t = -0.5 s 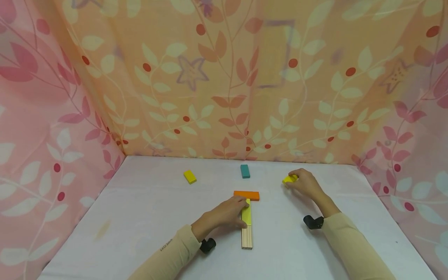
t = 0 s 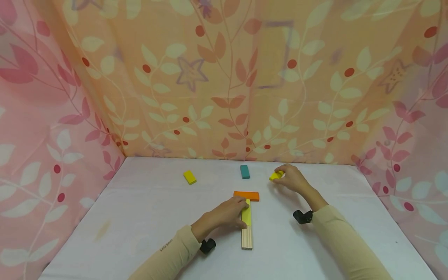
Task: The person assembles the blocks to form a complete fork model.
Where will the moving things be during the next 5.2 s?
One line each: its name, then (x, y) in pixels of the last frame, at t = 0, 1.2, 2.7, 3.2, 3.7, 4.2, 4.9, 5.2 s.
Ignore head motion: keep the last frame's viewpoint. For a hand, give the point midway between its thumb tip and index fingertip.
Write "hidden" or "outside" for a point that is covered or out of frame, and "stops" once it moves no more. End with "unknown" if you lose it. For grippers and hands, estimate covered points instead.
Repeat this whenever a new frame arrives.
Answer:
small yellow block: (277, 176) (256, 184) stops
right hand: (274, 177) (252, 187) (254, 188) (254, 188) (254, 187) (254, 178) (247, 168) (243, 170)

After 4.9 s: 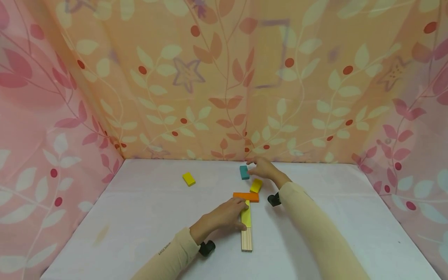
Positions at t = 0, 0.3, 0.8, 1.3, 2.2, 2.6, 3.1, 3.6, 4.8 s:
small teal block: (244, 172) (244, 172) (244, 172) (243, 172) (244, 171) (243, 171) (242, 173) (243, 174) (244, 184)
right hand: (246, 169) (242, 171) (240, 174) (240, 174) (241, 173) (240, 173) (239, 175) (239, 177) (241, 187)

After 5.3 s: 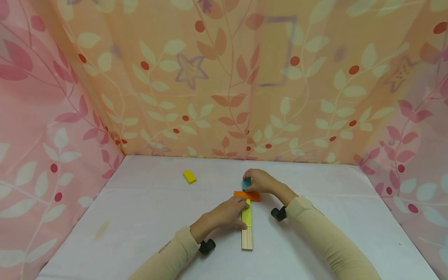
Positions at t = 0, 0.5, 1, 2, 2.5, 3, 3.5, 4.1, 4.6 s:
left hand: (247, 220) (248, 220) (248, 220) (248, 220) (248, 221) (247, 221) (248, 220) (239, 210) (222, 190)
right hand: (243, 187) (243, 187) (243, 187) (243, 186) (248, 194) (251, 203) (249, 212) (245, 218) (244, 221)

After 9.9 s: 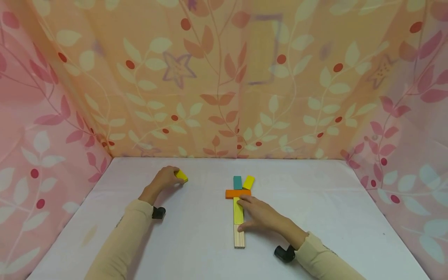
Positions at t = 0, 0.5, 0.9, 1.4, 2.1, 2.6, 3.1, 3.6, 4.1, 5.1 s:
small yellow block: (181, 176) (183, 174) (187, 171) (195, 171) (211, 174) (218, 178) (223, 179) (226, 180) stops
left hand: (180, 177) (182, 174) (185, 172) (193, 171) (210, 175) (218, 180) (224, 182) (227, 183) stops

